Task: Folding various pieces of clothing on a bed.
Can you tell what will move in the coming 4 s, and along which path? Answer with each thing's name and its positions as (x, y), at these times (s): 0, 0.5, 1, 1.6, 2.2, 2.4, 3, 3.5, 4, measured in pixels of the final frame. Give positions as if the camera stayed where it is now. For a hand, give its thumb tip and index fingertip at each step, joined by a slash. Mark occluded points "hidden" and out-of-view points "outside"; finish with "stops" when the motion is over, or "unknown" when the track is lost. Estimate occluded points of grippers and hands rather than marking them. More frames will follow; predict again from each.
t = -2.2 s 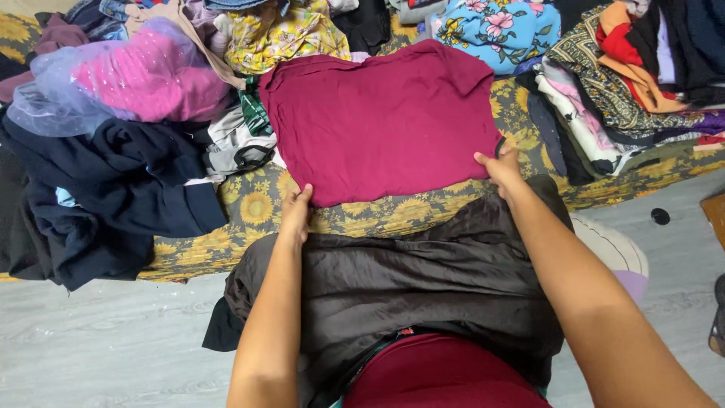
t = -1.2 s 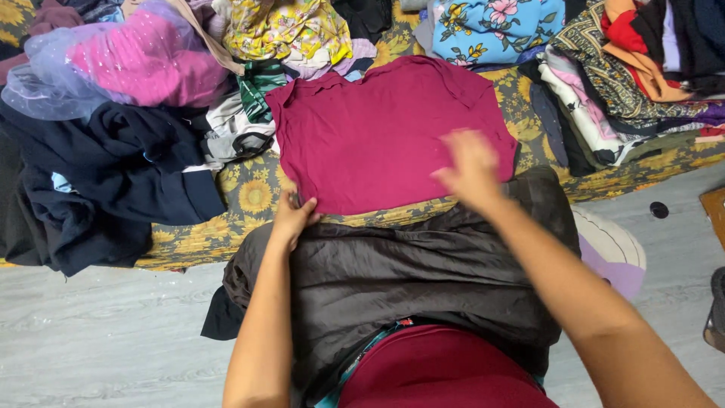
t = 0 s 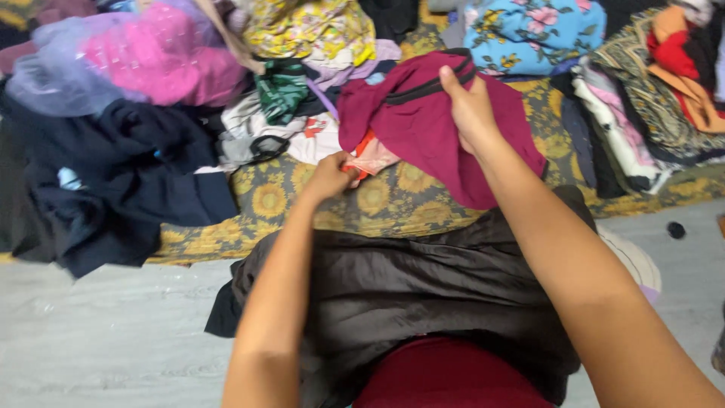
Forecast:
magenta shirt with dark trim: (442, 125) (451, 131) (427, 133) (421, 129) (466, 120) (472, 122) (473, 119) (461, 119) (458, 157)
peach and orange-red garment: (369, 159) (277, 91) outside stops
left hand: (353, 168)/(353, 161) (139, 26)/(110, 17) (323, 177)/(350, 179) (330, 121)/(301, 107) (469, 48)/outside (477, 128)/(479, 83) (435, 197)/(450, 179) (426, 183)/(433, 168) (413, 180)/(408, 174)
right hand: (446, 68)/(438, 67) (391, 119)/(404, 128) (345, 207)/(334, 188) (360, 210)/(350, 181) (496, 154)/(497, 156) (504, 165)/(537, 159) (444, 198)/(467, 151) (519, 171)/(500, 146) (508, 175)/(496, 163)

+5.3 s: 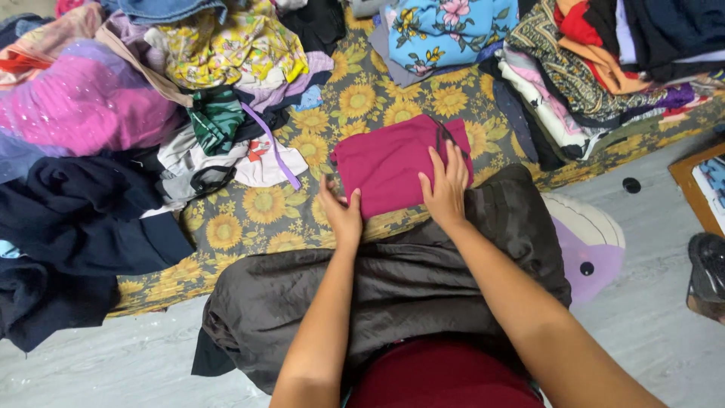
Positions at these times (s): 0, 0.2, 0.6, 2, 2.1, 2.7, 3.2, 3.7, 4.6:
magenta shirt with dark trim: (399, 164) (401, 167) (413, 160) (458, 14) (459, 1) (456, 2) (458, 10) outside outside
yellow patterned pants: (224, 51) (224, 51) (224, 51) (224, 51) (224, 51) (224, 51) (224, 51) (224, 51) (247, 83)
left hand: (360, 191)/(328, 171) (363, 187)/(327, 177) (380, 158)/(375, 153) (331, 192)/(329, 184) (332, 191)/(331, 185) (331, 193)/(332, 186) (335, 192)/(336, 184) (348, 193)/(349, 188) (347, 193)/(349, 185)
right hand: (421, 174)/(432, 146) (419, 189)/(432, 161) (413, 194)/(389, 201) (472, 45)/(525, 30) (444, 33)/outside (419, 14)/outside (437, 27)/outside (283, 36)/(275, 8) (282, 121)/(284, 112)

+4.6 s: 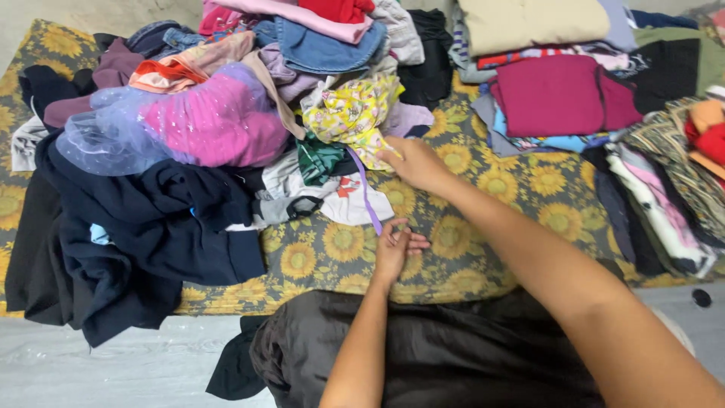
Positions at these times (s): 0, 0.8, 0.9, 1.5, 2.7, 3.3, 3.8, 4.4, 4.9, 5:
yellow patterned pants: (353, 113) (472, 205) (485, 193) (446, 270) (418, 173) (440, 141) (429, 65) (418, 192) (421, 204) (417, 202)
left hand: (407, 229)/(409, 221) (420, 226)/(406, 181) (390, 208)/(386, 183) (473, 182)/(479, 152) (406, 97)/(373, 34) (293, 67)/(262, 27) (268, 74)/(258, 55) (352, 241)/(352, 230) (352, 235)/(329, 210) (347, 218)/(327, 201)
right hand: (378, 154)/(378, 146) (517, 162)/(500, 161) (545, 165)/(530, 163) (459, 220)/(468, 160) (470, 208)/(464, 192) (677, 111)/(675, 107) (720, 98)/(702, 87) (538, 212)/(535, 207) (529, 214)/(528, 200) (493, 217)/(490, 200)

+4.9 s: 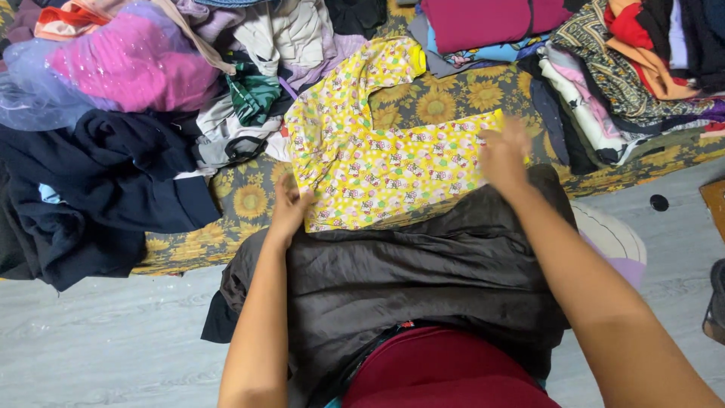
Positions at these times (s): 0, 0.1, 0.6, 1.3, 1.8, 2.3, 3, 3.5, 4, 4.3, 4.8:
yellow patterned pants: (374, 153) (373, 154) (370, 164) (363, 163) (361, 165) (366, 162) (408, 184) stops
left hand: (312, 192)/(288, 172) (305, 177)/(285, 164) (287, 170)/(277, 153) (288, 170)/(278, 155) (284, 169)/(278, 159) (279, 171)/(269, 160) (315, 224)/(319, 215) (301, 220)/(302, 216) (319, 212)/(307, 192) stops
right hand: (481, 151)/(477, 137) (447, 158)/(441, 142) (387, 195)/(383, 167) (391, 110)/(389, 89) (395, 78)/(391, 73) (419, 54)/(420, 55) (509, 155)/(504, 150) (529, 154)/(527, 151) (489, 136)/(501, 123) (495, 135)/(503, 127) (424, 162)/(420, 144)

